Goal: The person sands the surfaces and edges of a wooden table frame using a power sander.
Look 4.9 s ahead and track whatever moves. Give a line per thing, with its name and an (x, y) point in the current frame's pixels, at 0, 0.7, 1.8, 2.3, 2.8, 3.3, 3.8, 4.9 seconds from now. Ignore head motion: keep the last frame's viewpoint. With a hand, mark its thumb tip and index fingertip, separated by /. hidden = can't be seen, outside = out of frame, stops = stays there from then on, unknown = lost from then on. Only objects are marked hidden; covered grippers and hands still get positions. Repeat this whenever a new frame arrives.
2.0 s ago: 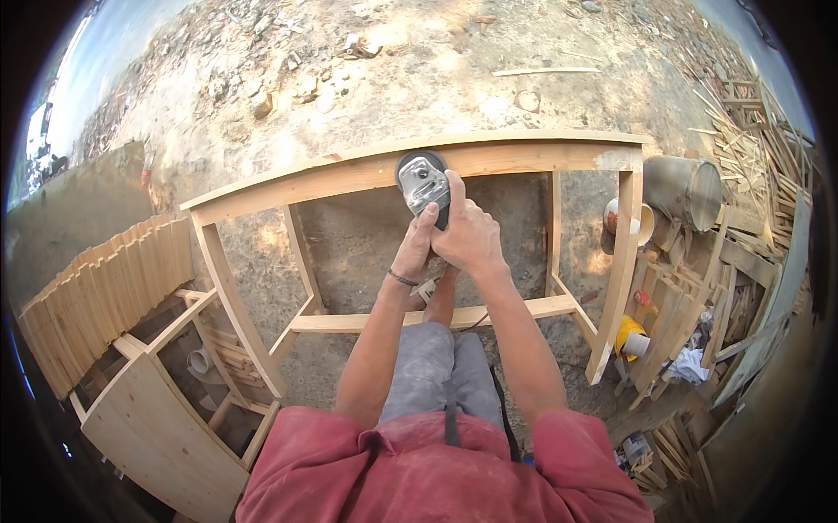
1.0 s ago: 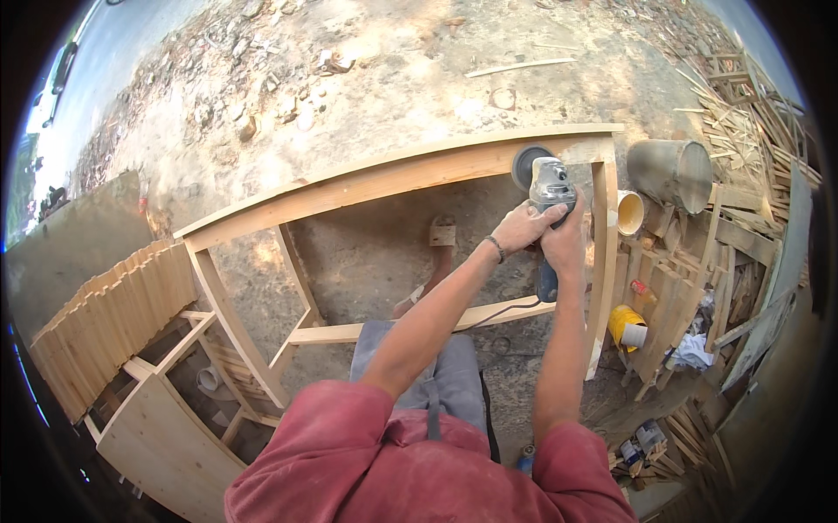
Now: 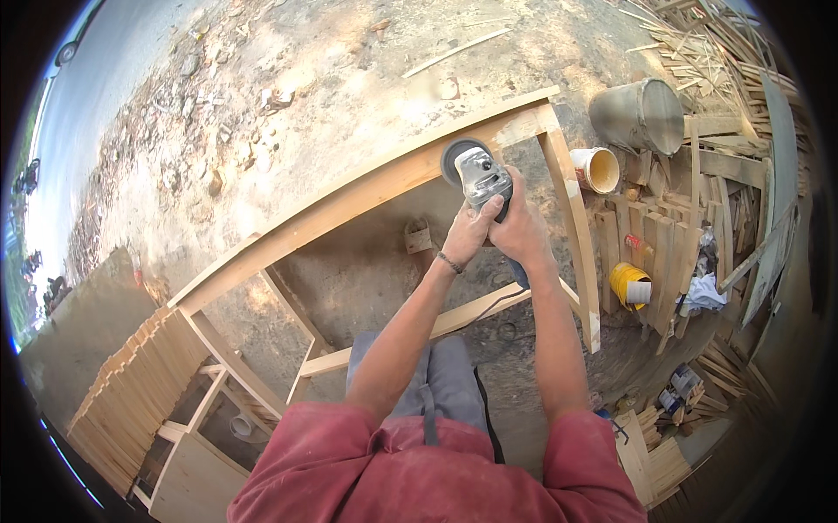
blue and silver power sander: (486, 186) (493, 176) (518, 162) (556, 147) (575, 144) (539, 153) (573, 174) (581, 264)
left hand: (498, 196)/(495, 186) (503, 189)/(505, 184) (533, 170)/(536, 165) (568, 157)/(563, 155) (587, 153)/(580, 154) (553, 164)/(550, 162) (583, 188)/(573, 185) (438, 110)/(422, 120)
right hand: (486, 205)/(510, 167) (492, 198)/(519, 162) (535, 184)/(541, 142) (565, 169)/(574, 133) (576, 163)/(592, 133) (544, 176)/(560, 140) (568, 192)/(595, 170) (566, 270)/(596, 253)

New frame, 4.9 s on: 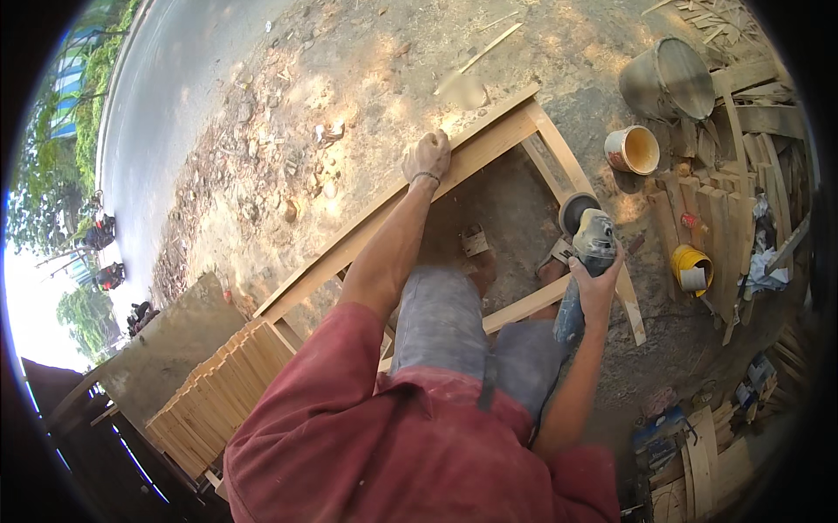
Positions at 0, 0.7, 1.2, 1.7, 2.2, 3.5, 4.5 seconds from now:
blue and silver power sander: (592, 251) (504, 176) (518, 155) (535, 143) (547, 135) (592, 240) (629, 358)
left hand: (436, 134)/(430, 144) (427, 136)/(425, 151) (425, 141)/(424, 156) (423, 144)/(423, 158) (424, 144)/(424, 159) (422, 128)/(413, 142) (401, 121)/(386, 117)
right hand: (575, 259)/(610, 237) (498, 202)/(522, 154) (517, 183)/(533, 132) (532, 169)/(551, 121) (542, 162)/(563, 117) (574, 237)/(618, 239) (630, 352)/(638, 369)

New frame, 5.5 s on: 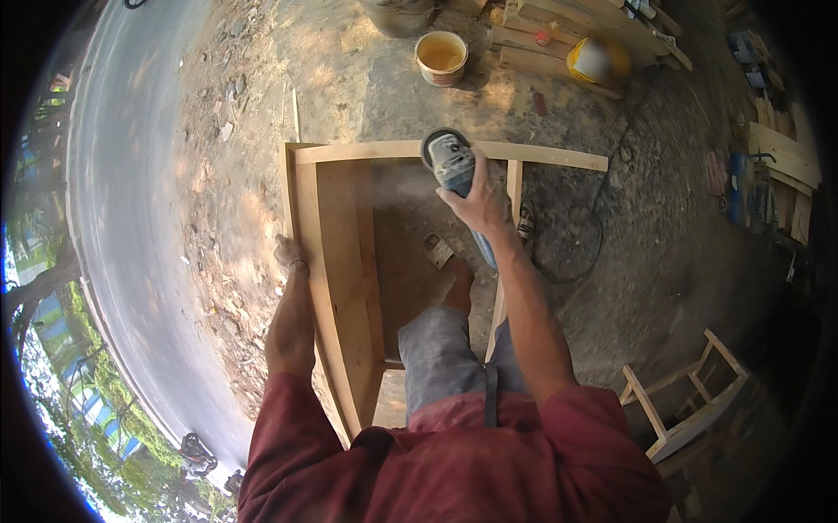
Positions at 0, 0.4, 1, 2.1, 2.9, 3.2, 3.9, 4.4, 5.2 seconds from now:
blue and silver power sander: (456, 170) (624, 198) (552, 211) (494, 428) (489, 436) (424, 440) (375, 439) (375, 438) (375, 426)
left hand: (277, 231)/(289, 243) (279, 228)/(292, 239) (415, 390)/(400, 397) (529, 436)/(528, 426) (521, 439)/(521, 434) (474, 435)/(471, 435) (448, 431)/(451, 429) stops
right hand: (445, 190)/(478, 147) (618, 199)/(645, 197) (552, 231)/(558, 185) (507, 423)/(482, 429) (499, 431)/(475, 437) (440, 439)/(412, 439) (389, 443)/(363, 435) (389, 440)/(365, 435) (387, 429)/(365, 421)

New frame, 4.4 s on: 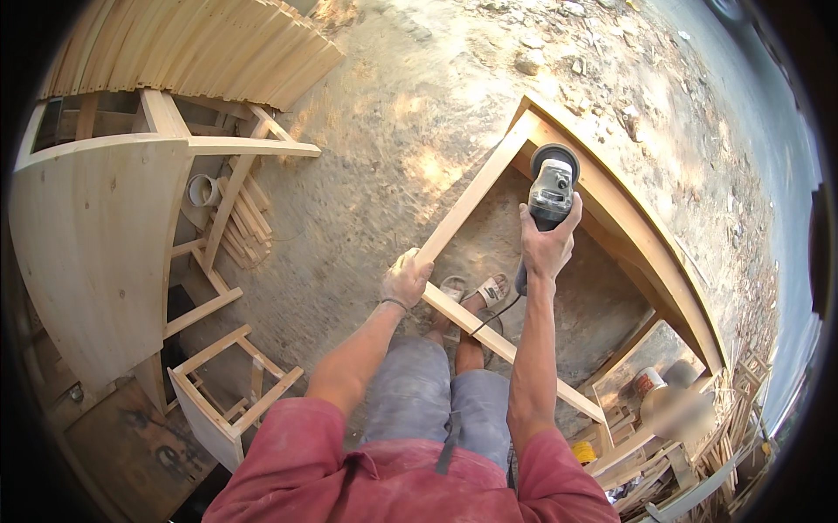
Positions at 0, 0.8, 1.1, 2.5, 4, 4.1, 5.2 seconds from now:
blue and silver power sander: (551, 196) (574, 220) (625, 276) (700, 390) (557, 475) (553, 476) (704, 312)
left hand: (431, 264)/(414, 249) (424, 261)/(409, 247) (411, 252)/(398, 242) (670, 297)/(691, 266) (680, 287)/(706, 263) (680, 287)/(706, 264) (626, 276)/(660, 240)
right hand: (525, 209)/(576, 192) (548, 224)/(599, 224) (602, 274)/(640, 284) (695, 387)/(703, 393) (563, 470)/(550, 483) (558, 472)/(545, 484) (693, 318)/(716, 307)

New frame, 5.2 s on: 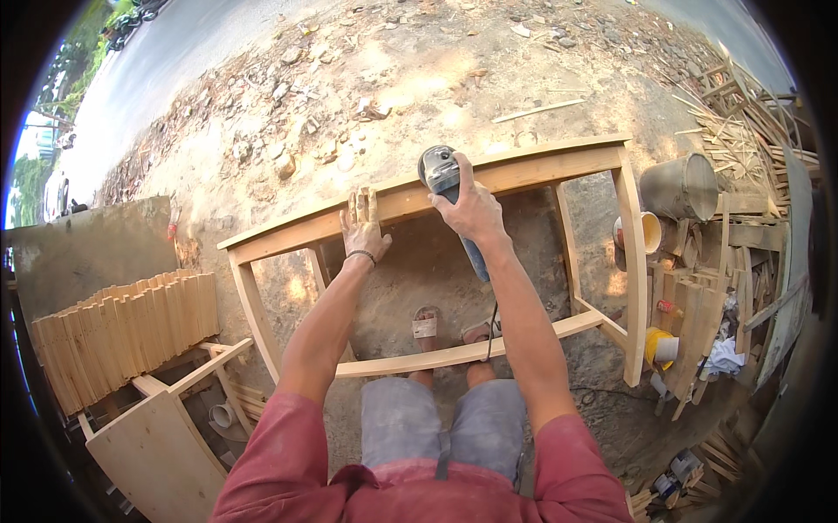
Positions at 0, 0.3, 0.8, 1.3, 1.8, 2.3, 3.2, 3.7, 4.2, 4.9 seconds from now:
blue and silver power sander: (445, 179) (527, 166) (631, 151) (624, 148) (546, 152) (637, 147) (297, 221) (401, 189) (466, 184) (272, 225)
left hand: (388, 239)/(369, 191) (390, 236)/(368, 188) (383, 233)/(360, 187) (382, 233)/(359, 187) (369, 227)/(356, 188) (373, 224)/(363, 186) (282, 326)/(260, 319) (284, 329)/(266, 321) (288, 328)/(270, 321) (285, 327)/(273, 320)
right hand: (436, 200)/(459, 153) (513, 179)/(546, 146) (622, 153)/(644, 137) (614, 151)/(638, 135) (537, 170)/(562, 135) (625, 146)/(648, 137) (291, 239)/(308, 197) (384, 203)/(421, 163) (444, 187)/(490, 163) (264, 240)/(281, 204)

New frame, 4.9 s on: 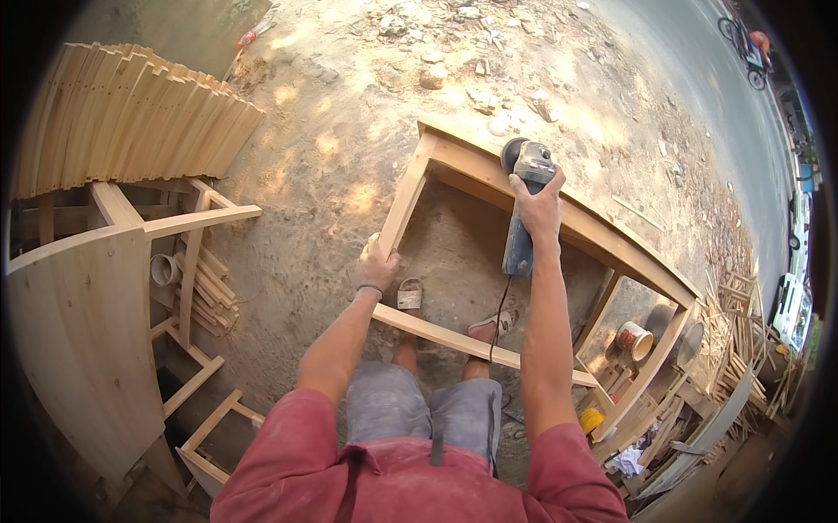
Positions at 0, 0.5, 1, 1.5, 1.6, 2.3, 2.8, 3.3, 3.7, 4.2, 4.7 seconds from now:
blue and silver power sander: (533, 173) (453, 135) (458, 143) (614, 233) (638, 259) (530, 393) (470, 472) (389, 510) (362, 500) (327, 462) (220, 422)
left hand: (394, 252)/(377, 234) (396, 256)/(381, 236) (395, 253)/(380, 234) (390, 251)/(374, 233) (395, 253)/(380, 234) (388, 257)/(364, 240) (294, 386)/(292, 386) (274, 342)/(275, 336) (265, 320)/(266, 310) (310, 194)/(312, 192) (396, 156)/(402, 176)
right hand: (514, 178)/(555, 165) (434, 145)/(478, 122) (438, 156)/(484, 133) (605, 227)/(634, 231) (632, 248)/(652, 255) (524, 400)/(528, 389) (459, 477)/(479, 464) (384, 514)/(395, 505) (363, 506)/(358, 490) (312, 459)/(334, 463) (206, 405)/(223, 420)

